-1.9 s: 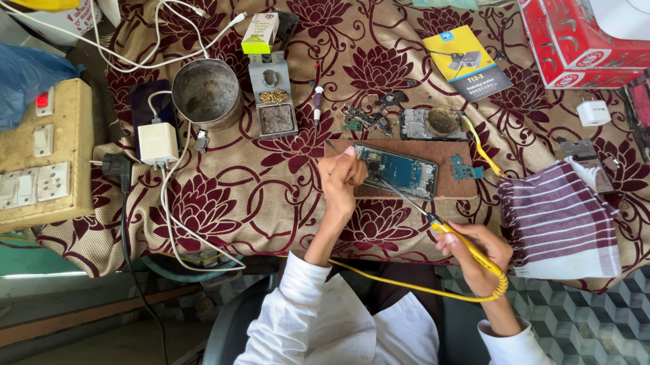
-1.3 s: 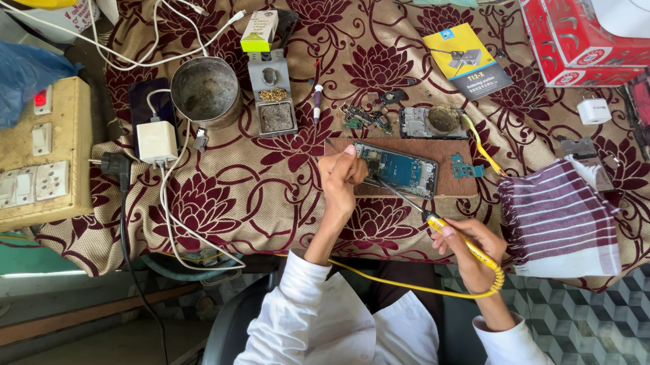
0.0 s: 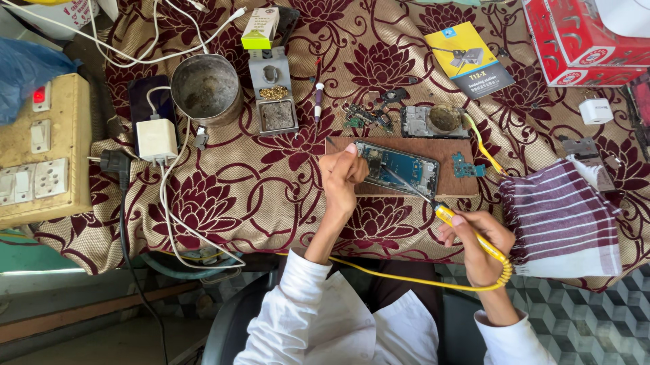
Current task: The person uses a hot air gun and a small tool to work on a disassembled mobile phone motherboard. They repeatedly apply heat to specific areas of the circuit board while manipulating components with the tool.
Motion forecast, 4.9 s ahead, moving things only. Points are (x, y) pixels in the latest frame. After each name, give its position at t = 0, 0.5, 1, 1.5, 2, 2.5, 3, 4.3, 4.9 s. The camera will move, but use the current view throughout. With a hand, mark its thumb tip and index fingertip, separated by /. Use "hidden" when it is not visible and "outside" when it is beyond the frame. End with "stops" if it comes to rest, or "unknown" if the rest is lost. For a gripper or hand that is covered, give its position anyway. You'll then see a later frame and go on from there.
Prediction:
yellow soldering iron: (447, 215) (442, 200) (442, 192) (440, 193) (439, 193) (441, 186) (440, 187) (440, 186) (447, 174)
small green-handled screwdriver: (339, 149) (338, 148) (336, 144) (362, 146) (355, 144) (363, 149) (351, 144) (353, 148) (359, 147)
left hand: (348, 147)/(343, 180) (347, 147)/(343, 180) (339, 143)/(336, 178) (359, 129)/(362, 130) (365, 151)/(357, 126) (371, 154)/(367, 134) (361, 149)/(351, 129) (366, 144)/(354, 148) (368, 142)/(358, 145)
right hand: (458, 218)/(451, 217) (451, 202)/(445, 199) (449, 192)/(445, 199) (447, 195)/(444, 204) (444, 198)/(441, 200) (450, 189)/(446, 195) (446, 194)/(443, 189) (447, 190)/(445, 193) (456, 172)/(454, 183)

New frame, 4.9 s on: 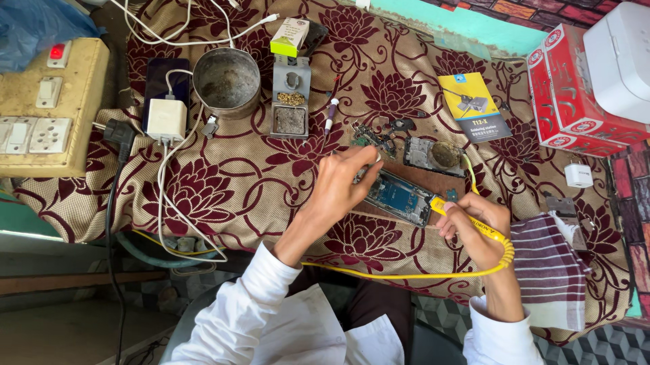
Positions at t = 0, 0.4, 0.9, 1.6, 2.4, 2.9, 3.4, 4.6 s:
right hand: (451, 207)/(447, 216) (444, 213)/(443, 213) (450, 205)/(451, 216) (445, 215)/(445, 212) (458, 213)/(453, 213) (448, 218)/(445, 225) (441, 224)/(439, 224) (451, 219)/(446, 225)

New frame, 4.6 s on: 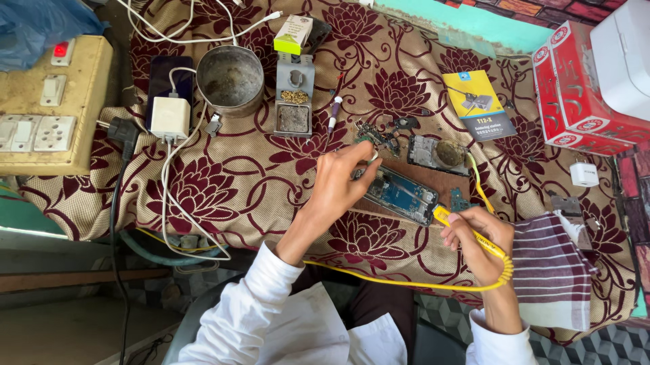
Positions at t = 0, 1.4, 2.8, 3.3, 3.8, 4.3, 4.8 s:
yellow soldering iron: (445, 216) (425, 224) (410, 235) (409, 234) (414, 232) (424, 227) (433, 224)
right hand: (453, 218)/(448, 224) (431, 228)/(429, 231) (408, 241)/(414, 238) (406, 241)/(412, 237) (414, 238)/(418, 236) (426, 233)/(428, 234) (436, 231)/(434, 234)

